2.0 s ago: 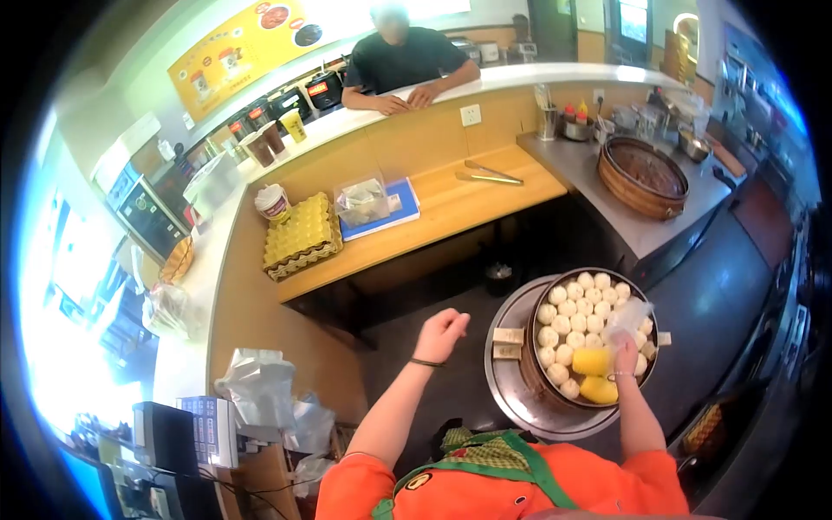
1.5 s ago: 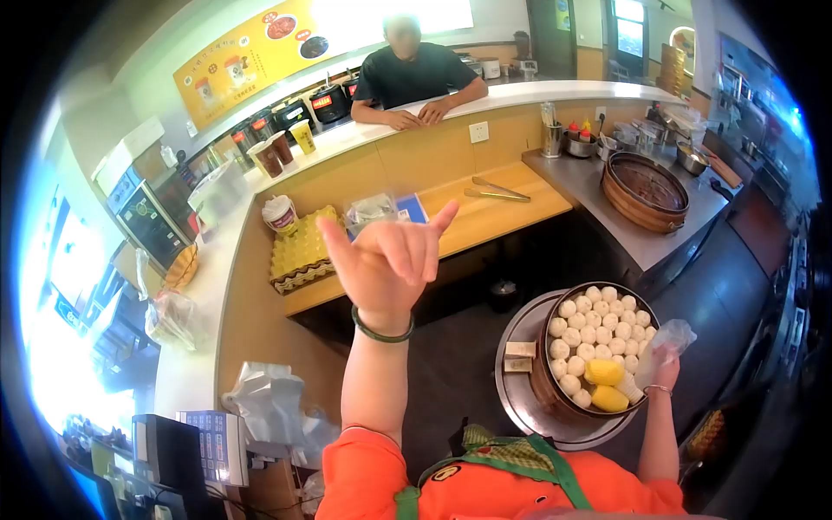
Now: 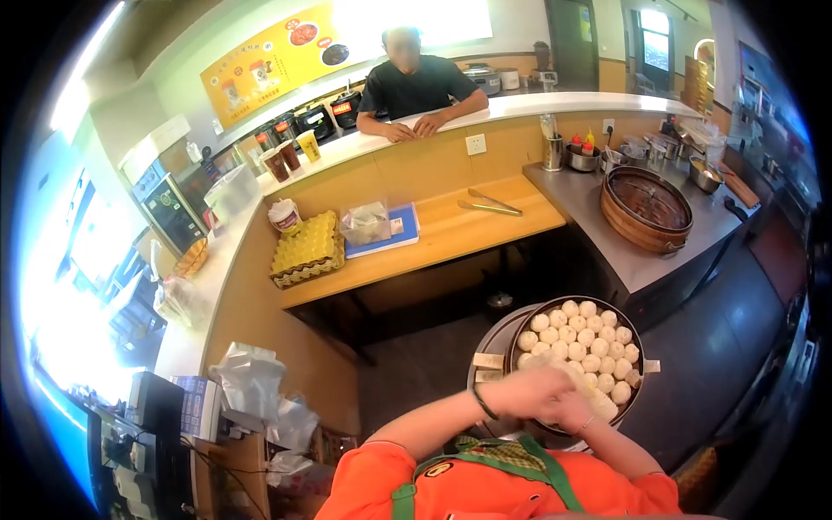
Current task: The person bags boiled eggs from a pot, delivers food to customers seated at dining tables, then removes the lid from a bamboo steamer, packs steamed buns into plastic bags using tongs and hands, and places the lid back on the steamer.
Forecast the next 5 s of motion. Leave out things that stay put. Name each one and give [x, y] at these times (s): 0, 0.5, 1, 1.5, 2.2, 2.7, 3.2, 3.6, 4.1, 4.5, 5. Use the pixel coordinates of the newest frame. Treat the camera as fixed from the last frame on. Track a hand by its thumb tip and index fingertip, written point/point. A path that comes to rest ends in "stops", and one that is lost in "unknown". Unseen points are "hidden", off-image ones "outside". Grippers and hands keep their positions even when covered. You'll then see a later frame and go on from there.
clear plastic bag: [562, 381] [544, 407] [557, 403] [567, 387] [557, 393] [552, 333] [552, 319] [553, 328] [554, 326] [560, 319] [562, 331]
left hand: [556, 409]/[567, 390] [528, 424]/[530, 419] [542, 438]/[540, 433] [540, 439]/[535, 436] [537, 419]/[535, 415] [533, 343]/[533, 335] [542, 326]/[537, 320] [545, 325]/[539, 319] [546, 325]/[542, 320] [553, 321]/[549, 316] [555, 328]/[547, 315]
right hand: [552, 410]/[546, 404] [552, 428]/[545, 406] [562, 402]/[571, 380] [568, 382]/[576, 357] [565, 407]/[569, 377] [570, 338]/[559, 321] [558, 327]/[548, 310] [560, 330]/[551, 312] [562, 330]/[552, 315] [565, 327]/[557, 312] [572, 328]/[572, 307]

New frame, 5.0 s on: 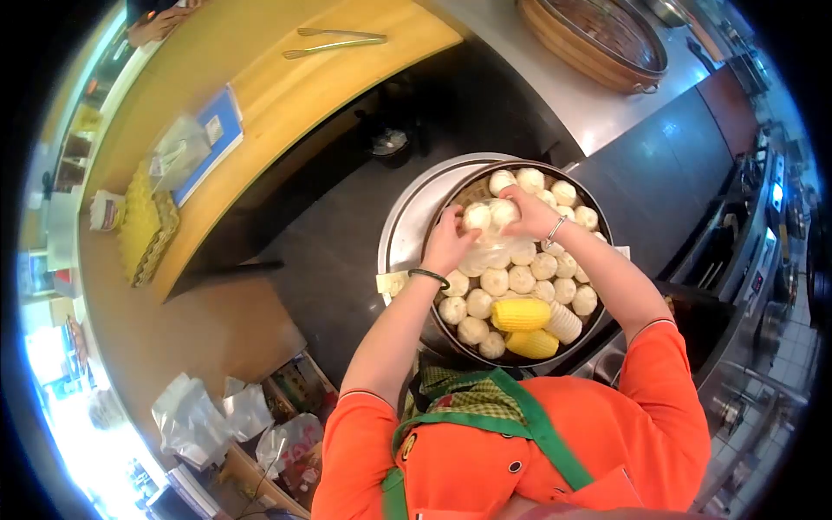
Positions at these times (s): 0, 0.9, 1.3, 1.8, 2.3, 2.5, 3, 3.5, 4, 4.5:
clear plastic bag: [489, 237] [506, 218] [515, 204] [528, 189] [537, 182] [503, 238] [490, 238] [493, 224] [523, 222] [545, 196]
white steamed bun: hidden hidden hidden hidden hidden hidden [507, 219] [506, 211] [527, 210] [550, 184]
left hand: [477, 234]/[460, 209] [498, 215]/[474, 199] [489, 203]/[485, 190] [484, 187]/[489, 173] [492, 172]/[494, 171] [467, 230]/[465, 227] [481, 241]/[480, 222] [489, 236]/[487, 209] [523, 222]/[518, 223] [539, 184]/[538, 167]
right hand: [504, 232]/[499, 193] [522, 213]/[526, 205] [540, 193]/[525, 204] [583, 179]/[578, 164] [580, 188]/[573, 169] [543, 239]/[537, 236] [504, 263]/[506, 246] [499, 255]/[505, 234] [549, 223]/[543, 220] [568, 223]/[580, 206]

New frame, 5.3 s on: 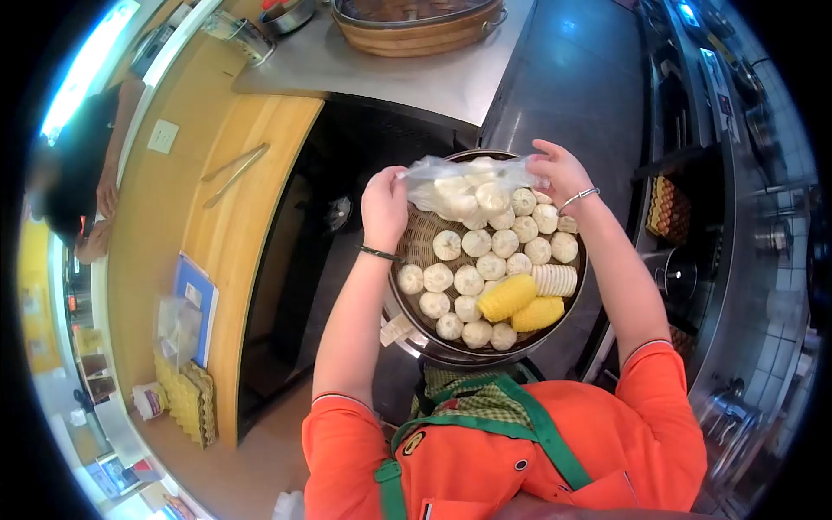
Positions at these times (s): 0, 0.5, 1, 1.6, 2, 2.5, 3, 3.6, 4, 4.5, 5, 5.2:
clear plastic bag: [468, 187] [490, 211] [490, 211] [490, 211] [481, 204] [484, 207] [482, 209] [481, 204] [480, 204] [483, 205] [483, 211] [495, 206]
metal tongs: [237, 172] [237, 172] [245, 176] [400, 252] [492, 291] [468, 257] [503, 245] [441, 289] [443, 276] [505, 251] [551, 269] [618, 290]
white steamed bun: [447, 244] [447, 244] [447, 244] [447, 244] [447, 244] [449, 245] [469, 202] hidden hidden hidden hidden hidden
white steamed bun: [411, 278] [411, 278] [411, 278] [411, 278] [411, 278] [411, 278] [411, 278] [411, 278] [411, 267] [466, 215] hidden hidden
left hand: [401, 176]/[405, 174] [332, 205]/[327, 192] [235, 191]/[235, 185] [365, 293]/[373, 278] [436, 211]/[429, 212] [435, 195]/[444, 188] [436, 212]/[445, 194] [435, 211]/[443, 190] [435, 211]/[444, 191] [429, 216]/[437, 194] [448, 219]/[442, 190] [503, 241]/[483, 199]
right hand: [528, 166]/[528, 147] [495, 176]/[487, 138] [405, 229]/[394, 192] [447, 307]/[449, 259] [517, 339]/[536, 303] [505, 302]/[513, 277] [533, 307]/[553, 275] [479, 313]/[475, 277] [478, 296]/[484, 279] [529, 308]/[539, 311] [590, 331]/[612, 293] [626, 366]/[650, 329]

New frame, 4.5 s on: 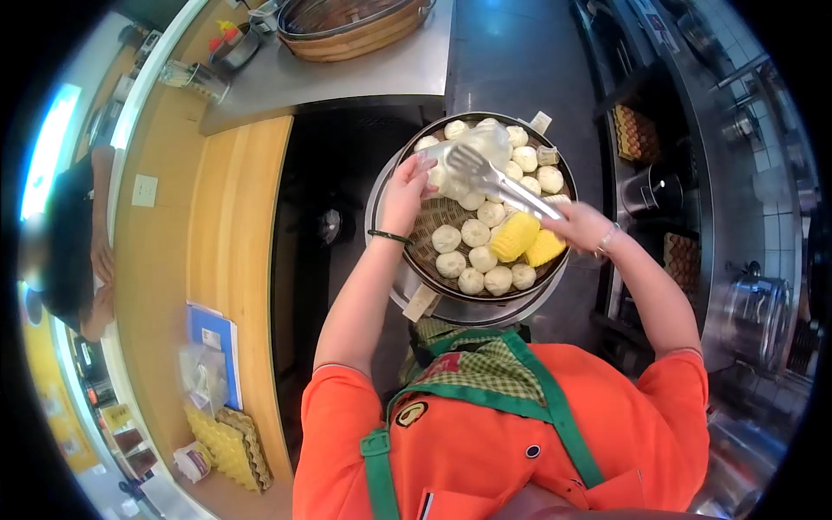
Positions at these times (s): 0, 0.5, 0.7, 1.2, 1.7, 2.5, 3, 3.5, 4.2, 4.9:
clear plastic bag: [468, 159] [470, 163] [478, 157] [451, 159] [139, 292] [95, 306] hidden hidden hidden hidden
metal tongs: [502, 185] [557, 185] [623, 184] [650, 215] [480, 196] [300, 215] [565, 162] [611, 190] [568, 184] outside
yellow corn cob: [515, 237] [515, 237] [515, 237] [515, 237] [515, 237] [515, 237] [515, 237] [515, 237] [497, 222] [425, 206]
left hand: [426, 172]/[427, 154] [444, 168]/[431, 147] [497, 176]/[469, 146] [420, 138]/[426, 141] [87, 267]/[90, 267] [81, 305]/[81, 314] [224, 283]/[218, 270] [450, 287]/[423, 269] [537, 325]/[513, 333] [550, 310]/[532, 316]
right hand: [541, 223]/[550, 226] [601, 223]/[607, 185] [645, 244]/[652, 207] [648, 269]/[650, 246] [531, 247]/[530, 224] [381, 261]/[394, 241] [560, 219]/[580, 208] [597, 237]/[614, 222] [568, 174]/[553, 165] [487, 36]/[481, 22]

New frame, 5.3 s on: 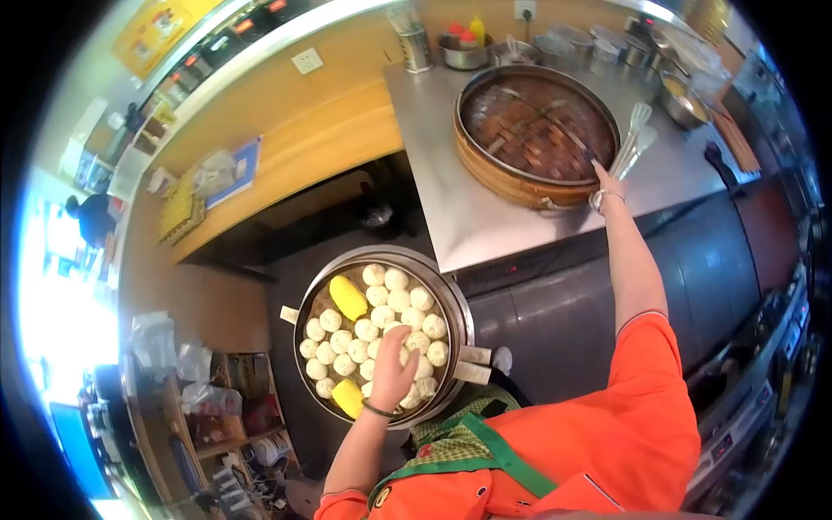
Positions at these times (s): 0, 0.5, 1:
metal tongs: [630, 146] [632, 221] [478, 256]
woven bamboo steamer lid: [537, 135] [532, 192] [369, 306]
left hand: [413, 351]/[405, 331] [477, 240]/[459, 236] [354, 409]/[344, 390]
right hand: [595, 165]/[612, 182] [608, 236]/[619, 229] [477, 327]/[489, 305]

